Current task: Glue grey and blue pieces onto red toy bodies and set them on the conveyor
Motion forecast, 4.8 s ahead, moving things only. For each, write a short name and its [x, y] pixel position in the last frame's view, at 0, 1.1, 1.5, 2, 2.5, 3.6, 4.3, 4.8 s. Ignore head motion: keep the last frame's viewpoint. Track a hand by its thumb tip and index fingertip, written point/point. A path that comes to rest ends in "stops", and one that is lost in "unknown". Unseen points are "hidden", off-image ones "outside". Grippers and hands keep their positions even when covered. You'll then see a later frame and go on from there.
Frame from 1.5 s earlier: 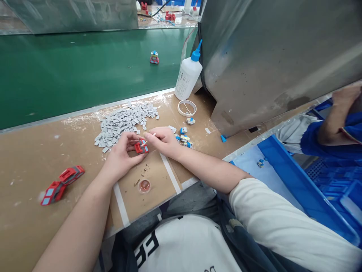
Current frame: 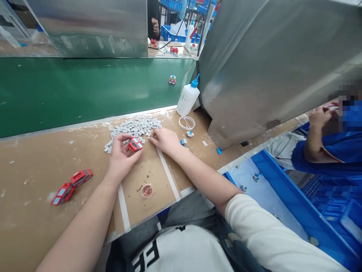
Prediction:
red toy body: [135, 145] [124, 145] [131, 149] [128, 149] [128, 151] [133, 154] stops
small flat grey piece: hidden [141, 141] [145, 142] [143, 140] [142, 141] [137, 151] stops
left hand: [144, 149]/[131, 139] [136, 145]/[128, 134] [145, 152]/[136, 144] [140, 148]/[131, 144] [141, 151]/[131, 148] [143, 155]/[134, 151] [142, 156]/[132, 150] [142, 157]/[134, 152]
right hand: [150, 137]/[154, 139] [144, 142]/[142, 142] [145, 143]/[148, 140] [143, 141]/[141, 138] [142, 143]/[140, 142] [139, 154]/[136, 153] [136, 155]/[139, 154] [138, 155]/[143, 157]

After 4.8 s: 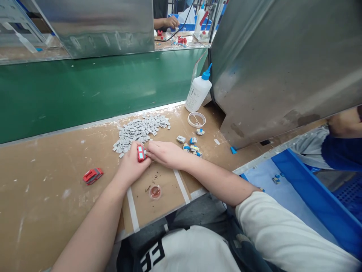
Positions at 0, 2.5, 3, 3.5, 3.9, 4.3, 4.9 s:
red toy body: [141, 153] [141, 162] [138, 160] [140, 161] [138, 161] stops
small flat grey piece: [145, 152] hidden [144, 159] stops
left hand: [150, 156]/[142, 151] [149, 163]/[146, 158] [147, 162]/[140, 155] stops
right hand: [145, 155]/[150, 157] [142, 165]/[139, 171] [141, 163]/[150, 164] [141, 163]/[150, 164] [141, 161]/[150, 163] stops

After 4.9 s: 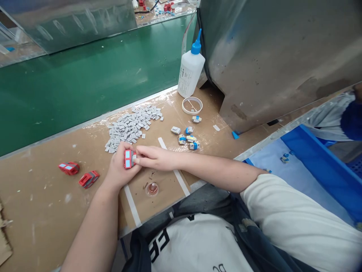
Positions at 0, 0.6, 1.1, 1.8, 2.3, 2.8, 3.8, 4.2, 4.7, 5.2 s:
red toy body: [129, 159] [130, 154] [127, 157] [129, 161] [129, 161] [127, 151] [136, 148] [128, 146] [128, 147] [139, 147]
left hand: [141, 160]/[132, 153] [141, 158]/[134, 151] [140, 158]/[130, 151] [126, 158]/[129, 151] [129, 162]/[128, 155] [134, 156]/[125, 146] [136, 158]/[128, 155] [127, 146]/[123, 139] [141, 148]/[132, 141] [148, 153]/[144, 141]
right hand: [131, 160]/[142, 161] [133, 155]/[142, 158] [133, 157]/[141, 159] [134, 161]/[136, 161] [133, 164]/[136, 167] [134, 159]/[123, 146] [136, 157]/[126, 143] [135, 154]/[131, 137] [149, 191]/[163, 181] [152, 182]/[163, 176]

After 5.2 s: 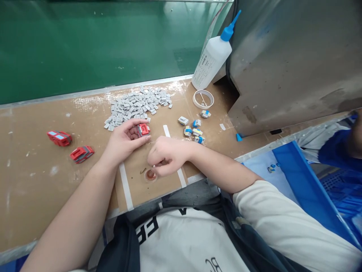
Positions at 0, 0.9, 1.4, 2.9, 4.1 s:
thin glue applicator stick: [153, 168] [151, 125] [150, 127] [157, 124] [154, 127]
right hand: [151, 168]/[165, 163] [151, 124]/[161, 130] [150, 126]/[159, 133] [155, 121]/[169, 128] [153, 126]/[166, 130]

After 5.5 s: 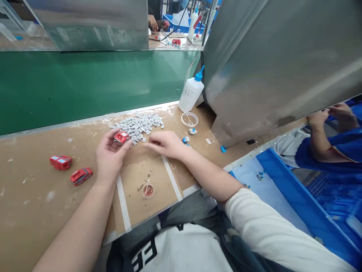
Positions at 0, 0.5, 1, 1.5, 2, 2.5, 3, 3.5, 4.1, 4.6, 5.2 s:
red toy body: [121, 138] [125, 139] [125, 141] [126, 142] [127, 141] [128, 141] [134, 146] [138, 149] [137, 148] [126, 143] [124, 144]
thin glue applicator stick: [148, 184] [148, 184] [148, 184] [148, 184] [148, 184] [151, 184] [146, 143] [145, 142] [144, 141] [148, 187] [147, 186]
blue, grey and yellow toy piece: hidden [169, 136] [145, 130] [151, 140] [157, 149] stops
left hand: [132, 141]/[120, 129] [136, 143]/[126, 132] [136, 145]/[126, 134] [140, 146]/[126, 134] [140, 145]/[127, 135] [141, 145]/[127, 135] [145, 151]/[134, 139] [148, 156]/[138, 144] [147, 154]/[136, 142] [139, 146]/[127, 136] [135, 146]/[125, 136]
right hand: [145, 145]/[155, 147] [167, 139]/[168, 136] [143, 131]/[139, 130] [142, 161]/[156, 154] [147, 187]/[157, 180] [146, 189]/[161, 180] [144, 143]/[164, 148] [141, 136]/[159, 144] [142, 139]/[160, 144] [140, 186]/[160, 175] [155, 154]/[154, 141]

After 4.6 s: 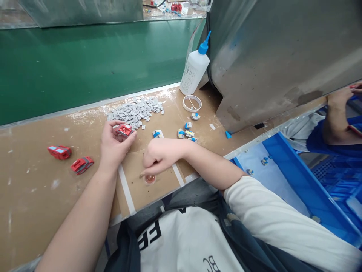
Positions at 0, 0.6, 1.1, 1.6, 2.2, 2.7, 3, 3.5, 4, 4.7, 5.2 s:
red toy body: [124, 131] [122, 132] [130, 133] [137, 136] [134, 135] [137, 141] [139, 147] stops
blue, grey and yellow toy piece: [158, 134] [158, 135] [144, 116] [139, 123] [136, 130] [135, 132] [136, 138] stops
left hand: [138, 134]/[124, 124] [134, 134]/[123, 124] [142, 137]/[134, 123] [145, 140]/[136, 119] [143, 140]/[133, 118] [145, 142]/[134, 126] [149, 145]/[135, 142] [143, 140]/[130, 143] [148, 145]/[128, 148] [143, 142]/[130, 148] [144, 141]/[136, 132]
right hand: [140, 174]/[161, 163] [156, 141]/[154, 129] [143, 117]/[138, 116] [139, 127]/[133, 123] [134, 138]/[133, 125] [134, 130]/[134, 136] [134, 132]/[144, 143] [129, 141]/[137, 140] [137, 160]/[144, 140] [136, 157]/[143, 141] [133, 141]/[143, 141]

